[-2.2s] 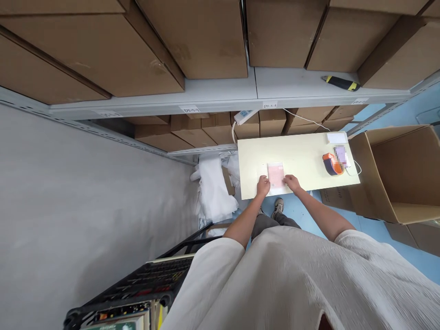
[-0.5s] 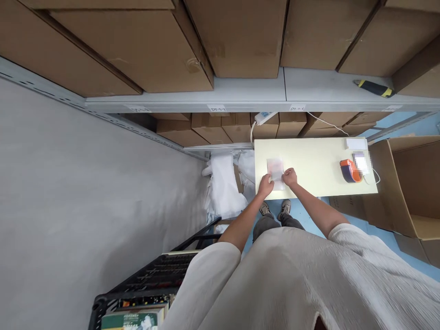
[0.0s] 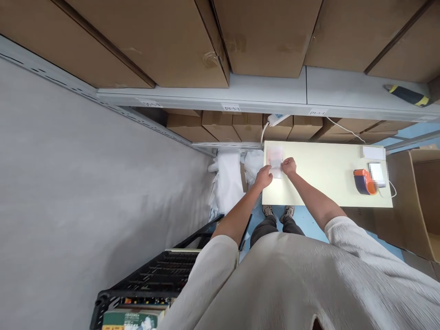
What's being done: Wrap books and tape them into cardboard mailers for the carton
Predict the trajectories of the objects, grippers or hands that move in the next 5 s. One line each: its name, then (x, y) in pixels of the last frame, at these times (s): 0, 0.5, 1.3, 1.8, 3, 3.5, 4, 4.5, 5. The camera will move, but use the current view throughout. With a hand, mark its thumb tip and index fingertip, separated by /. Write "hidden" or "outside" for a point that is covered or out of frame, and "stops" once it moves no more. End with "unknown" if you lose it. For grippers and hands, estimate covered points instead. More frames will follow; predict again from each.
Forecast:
left hand: (270, 175)/(273, 167) (271, 175)/(272, 166) (286, 191)/(285, 181) (278, 221)/(274, 209) outside outside outside outside outside
right hand: (282, 165)/(285, 161) (282, 165)/(282, 162) (301, 183)/(300, 182) (288, 207)/(286, 206) outside outside outside outside outside

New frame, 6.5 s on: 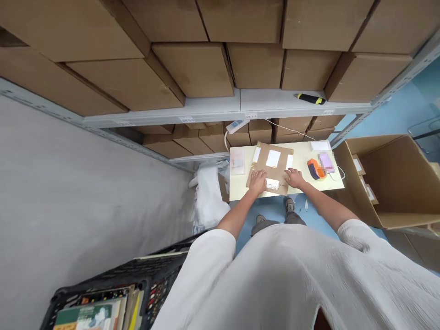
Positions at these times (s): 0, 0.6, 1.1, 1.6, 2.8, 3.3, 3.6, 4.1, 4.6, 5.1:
cardboard mailer box with white labels: (271, 168) (270, 165) (269, 165) (269, 163) (275, 165) (275, 156) (277, 148) (275, 150) (275, 154) (276, 156)
left hand: (264, 180)/(268, 173) (266, 186)/(265, 181) (269, 185)/(264, 181) (261, 178)/(257, 172) (257, 166)/(255, 158) (254, 154)/(251, 150) (254, 140)/(252, 140) (258, 147)/(255, 139) (254, 148)/(258, 144) (263, 154)/(258, 147)
right hand: (286, 178)/(284, 171) (281, 158)/(279, 155) (280, 155)/(277, 151) (285, 159)/(285, 154) (293, 168)/(296, 167) (297, 155)/(300, 154) unknown

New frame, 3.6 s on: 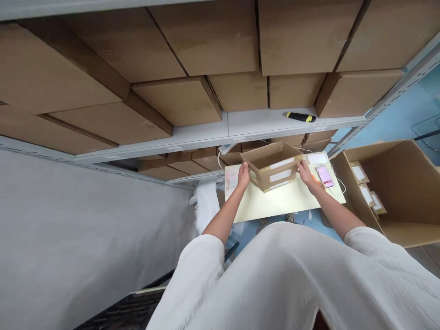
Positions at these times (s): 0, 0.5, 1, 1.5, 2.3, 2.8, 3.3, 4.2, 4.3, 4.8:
cardboard mailer box with white labels: (272, 167) (269, 171) (270, 174) (271, 175) (274, 176) (273, 180) stops
orange and blue tape dispenser: (318, 183) (318, 183) (318, 183) (318, 183) (318, 183) (318, 183) (313, 181) (291, 161) (285, 161) (281, 165)
left hand: (247, 162)/(246, 160) (252, 169)/(248, 160) (248, 170)/(252, 165) (257, 176)/(253, 167) (258, 172)/(259, 163) (279, 187)/(282, 178) (278, 184)/(280, 177) (271, 181)/(277, 177) stops

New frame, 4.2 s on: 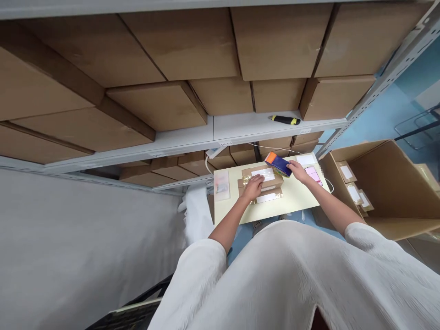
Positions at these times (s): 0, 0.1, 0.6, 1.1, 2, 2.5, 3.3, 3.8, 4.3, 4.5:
orange and blue tape dispenser: (278, 164) (265, 165) (258, 169) (276, 168) (270, 172) (258, 174) (244, 175) (245, 174) (249, 173) (250, 173)
left hand: (260, 184)/(266, 180) (261, 184)/(267, 180) (261, 184)/(267, 181) (258, 176)/(261, 172) (260, 169)/(253, 164) (239, 175)/(230, 171) (239, 181)/(231, 178) (244, 180)/(240, 177) (242, 183)/(243, 175) (245, 182)/(244, 168)
right hand: (287, 165)/(287, 167) (280, 164)/(281, 167) (272, 176)/(274, 166) (283, 176)/(284, 169) (279, 176)/(280, 169) (276, 175)/(277, 168) (271, 175)/(269, 168) stops

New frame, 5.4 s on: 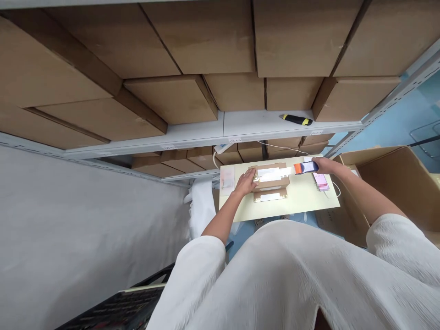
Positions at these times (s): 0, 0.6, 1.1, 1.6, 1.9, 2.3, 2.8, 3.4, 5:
cardboard mailer box with white labels: (270, 182) (270, 181) (270, 181) (271, 181) (270, 181) (271, 182) (270, 182) (271, 171) (266, 174)
orange and blue tape dispenser: (306, 167) (298, 172) (298, 172) (301, 176) (300, 179) (307, 183) stops
left hand: (257, 183)/(256, 168) (257, 183)/(257, 170) (256, 184)/(258, 171) (256, 184)/(258, 172) (257, 184)/(258, 172) (264, 175)/(258, 165) (255, 173)/(251, 166) (255, 165)/(251, 164) unknown
right hand: (314, 172)/(312, 167) (310, 176)/(304, 170) (299, 182)/(301, 173) (303, 182)/(304, 178) (301, 187)/(302, 184) (282, 173)/(289, 165) (281, 168)/(284, 162) (284, 165)/(288, 159) (287, 169)/(286, 165)

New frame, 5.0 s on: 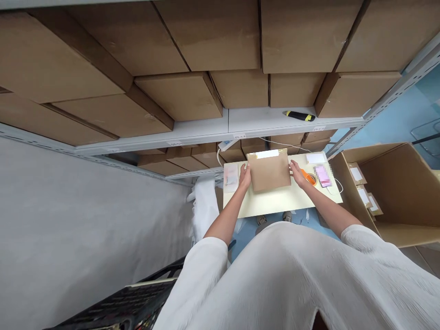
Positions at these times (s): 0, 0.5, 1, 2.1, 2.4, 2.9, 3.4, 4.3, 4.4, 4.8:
pink book in white foam wrap: (231, 177) (231, 177) (231, 177) (231, 177) (231, 177) (231, 177) (233, 178) (266, 161) (271, 166) (274, 181)
cardboard mailer box with white labels: (269, 171) (269, 173) (270, 174) (272, 179) stops
right hand: (290, 164)/(288, 161) (295, 166)/(290, 170) (290, 168)/(289, 165) (284, 191)/(280, 165) (285, 190)/(281, 164) (285, 190)/(282, 164) (286, 190)/(282, 164) (284, 189)/(283, 163) (285, 188)/(284, 163) (290, 181)/(290, 163)

